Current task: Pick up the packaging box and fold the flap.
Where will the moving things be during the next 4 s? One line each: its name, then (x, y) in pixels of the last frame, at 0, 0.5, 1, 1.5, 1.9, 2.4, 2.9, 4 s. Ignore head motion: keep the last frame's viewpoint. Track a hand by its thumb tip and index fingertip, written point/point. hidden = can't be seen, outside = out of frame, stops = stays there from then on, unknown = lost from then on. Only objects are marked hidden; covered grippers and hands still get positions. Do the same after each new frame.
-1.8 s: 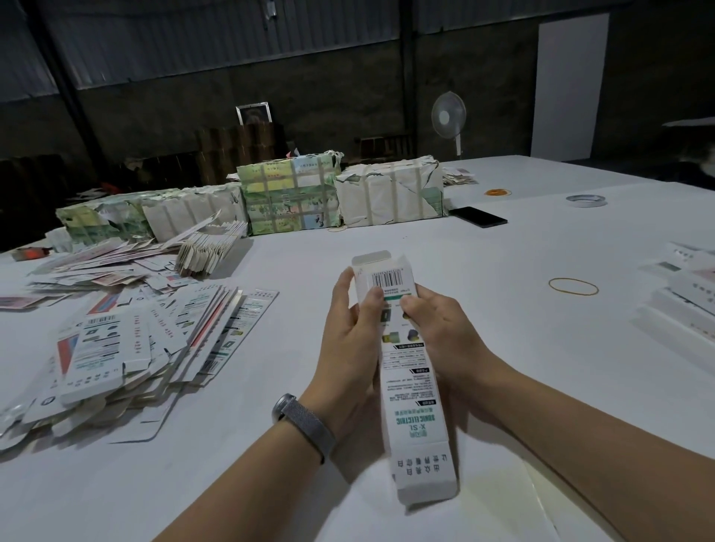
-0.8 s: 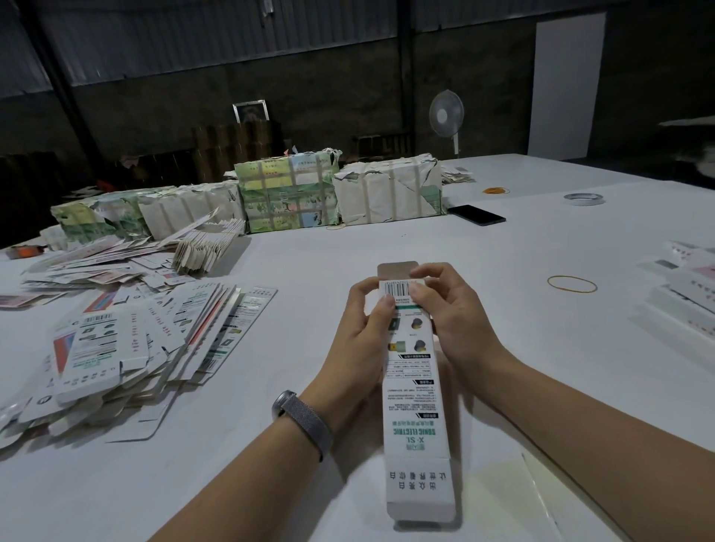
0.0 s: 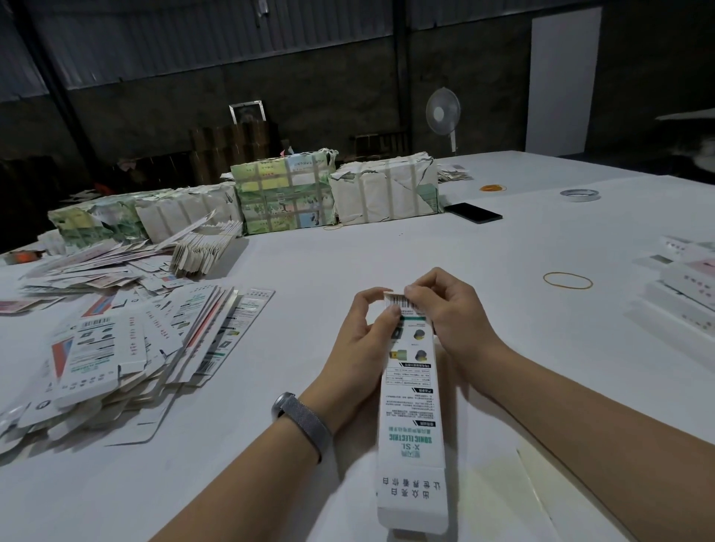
white toothbrush packaging box: (410, 402) (412, 408) (413, 408) (412, 409) (408, 394) (404, 373) (411, 335) outside
left hand: (395, 304)/(397, 298) (400, 309)/(406, 304) (407, 313)/(406, 302) (408, 316)/(406, 295) (388, 303)/(383, 288) (388, 299)/(386, 279) (381, 285)/(359, 282) (388, 311)/(399, 317)
right hand: (405, 289)/(412, 298) (400, 302)/(399, 309) (403, 297)/(398, 305) (411, 296)/(402, 301) (407, 286)/(403, 285) (414, 276)/(415, 280) (376, 323)/(392, 257) (422, 302)/(415, 286)

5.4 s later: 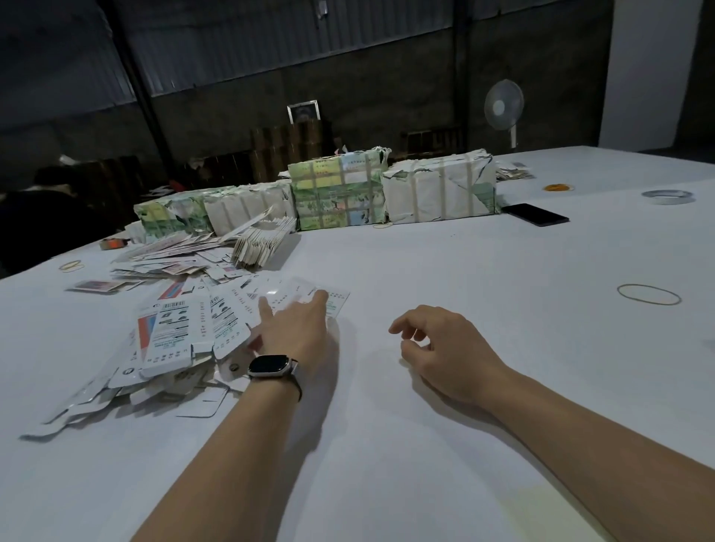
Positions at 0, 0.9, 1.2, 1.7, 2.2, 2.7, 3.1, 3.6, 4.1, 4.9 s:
white toothbrush packaging box: (293, 313) (304, 336) (350, 322) (416, 337) (417, 342) (417, 345) (418, 338) (407, 337) (429, 363) (437, 375)
left hand: (310, 321)/(317, 299) (335, 336)/(304, 298) (363, 292)/(347, 270) (374, 275)/(428, 277) (418, 274)/(410, 281) (413, 283)/(404, 285) (409, 278)/(406, 279) (385, 260)/(373, 228) (409, 280)/(410, 253) (413, 284)/(409, 266)
right hand: (403, 342)/(388, 335) (404, 338)/(389, 335) (408, 305)/(405, 285) (419, 286)/(426, 257) (418, 284)/(405, 258) (412, 281)/(417, 251) (414, 283)/(417, 243) (409, 283)/(412, 232) (432, 274)/(423, 263) (434, 273)/(434, 259)

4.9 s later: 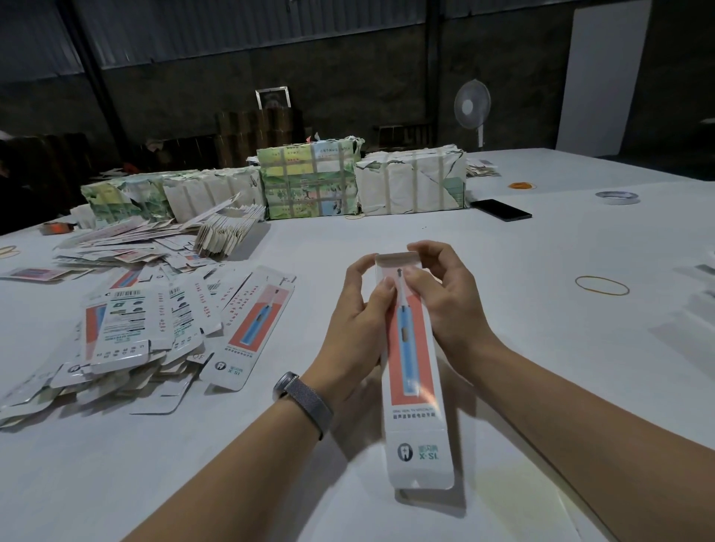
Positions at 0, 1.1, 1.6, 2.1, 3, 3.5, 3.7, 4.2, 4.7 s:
white toothbrush packaging box: (410, 363) (406, 363) (410, 371) (414, 380) (415, 384) (410, 365) (407, 366) (411, 362) (408, 324)
left hand: (388, 272)/(384, 254) (387, 274)/(387, 262) (396, 282)/(396, 272) (405, 287)/(402, 277) (411, 295)/(405, 274) (393, 278)/(390, 264) (387, 278)/(383, 263) (389, 278)/(382, 265) (371, 264)/(353, 258)
right hand: (409, 262)/(410, 247) (407, 267)/(396, 264) (406, 258)/(412, 284) (406, 278)/(398, 285) (418, 278)/(406, 283) (414, 269)/(409, 266) (410, 271)/(408, 274) (409, 268)/(406, 266) (380, 310)/(387, 265)

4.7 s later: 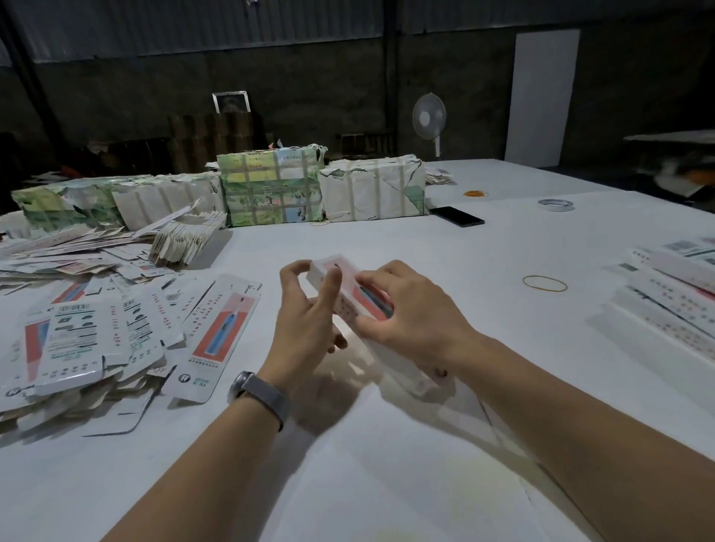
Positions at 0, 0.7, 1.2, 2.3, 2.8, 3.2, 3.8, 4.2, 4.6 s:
white toothbrush packaging box: (374, 324) outside outside hidden hidden hidden hidden hidden hidden
white toothbrush packaging box: (214, 336) (214, 336) (214, 336) (270, 329) (312, 320) (362, 331) (367, 337) (366, 334) (367, 330)
left hand: (338, 268)/(319, 264) (357, 289)/(364, 281) (366, 308)/(377, 313) (293, 336)/(283, 295) (285, 291)/(306, 261) (351, 296)/(362, 290) (368, 293)/(366, 290) (359, 288)/(371, 282) (350, 280)/(384, 276)
right hand: (347, 312)/(353, 269) outside (486, 269)/(478, 261) (361, 323)/(349, 324) (340, 307)/(348, 279) (352, 295)/(381, 241) (363, 292)/(382, 250) (351, 283)/(374, 248) (351, 275)/(371, 242)

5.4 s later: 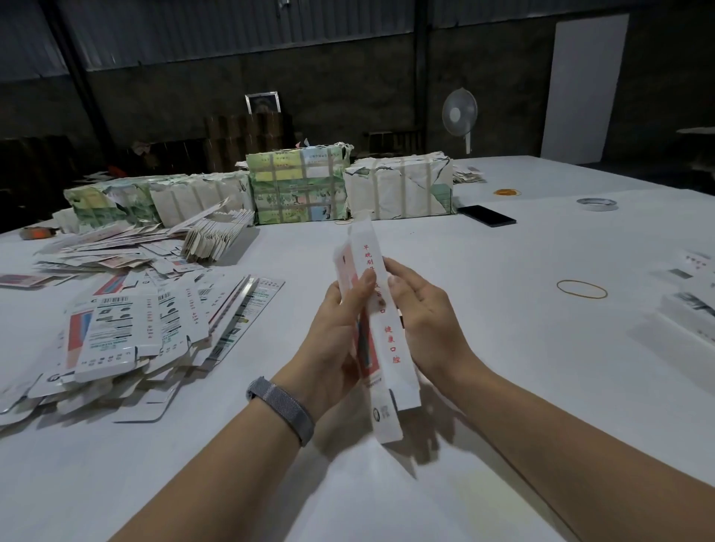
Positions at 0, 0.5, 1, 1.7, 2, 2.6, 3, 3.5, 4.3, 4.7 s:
white toothbrush packaging box: (378, 330) (380, 324) (388, 334) (386, 341) (387, 344) (393, 358) (398, 365) (398, 372) (396, 378) (404, 387)
left hand: (377, 274)/(382, 277) (354, 268)/(352, 241) (368, 278)/(366, 251) (359, 272)/(357, 238) (359, 275)/(356, 247) (370, 281)/(370, 254) (375, 284)/(379, 258) (380, 286)/(385, 268) (381, 288)/(385, 270) (395, 297)/(398, 278)
right hand: (389, 277)/(370, 258) (379, 277)/(376, 253) (378, 276)/(390, 235) (394, 270)/(384, 240) (392, 269)/(382, 244) (393, 264)/(394, 245) (397, 267)/(395, 258) (402, 269)/(413, 259) (404, 272)/(403, 271) (406, 280)/(403, 285)

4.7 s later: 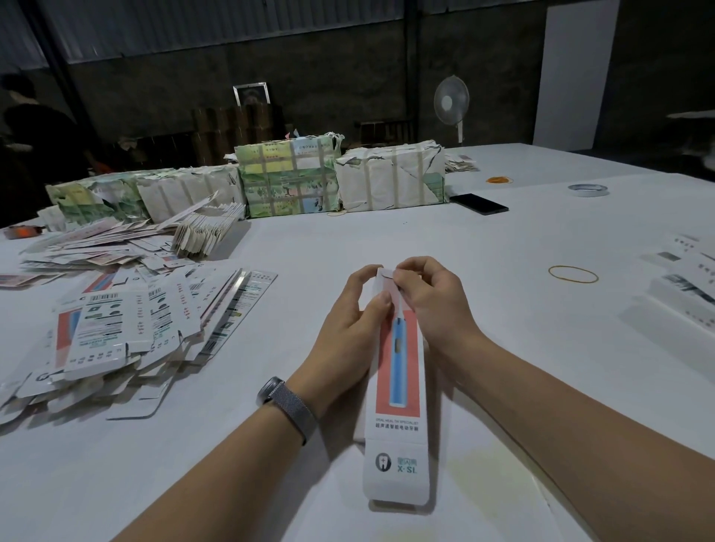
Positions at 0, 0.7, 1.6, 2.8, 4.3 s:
white toothbrush packaging box: (398, 375) (398, 380) (400, 385) (390, 364) outside
left hand: (387, 287)/(390, 267) (391, 291)/(394, 273) (396, 299)/(395, 266) (373, 276)/(370, 252) (394, 305)/(399, 283)
right hand: (398, 269)/(396, 274) (394, 270)/(386, 278) (410, 276)/(399, 278) (403, 264)/(401, 264) outside

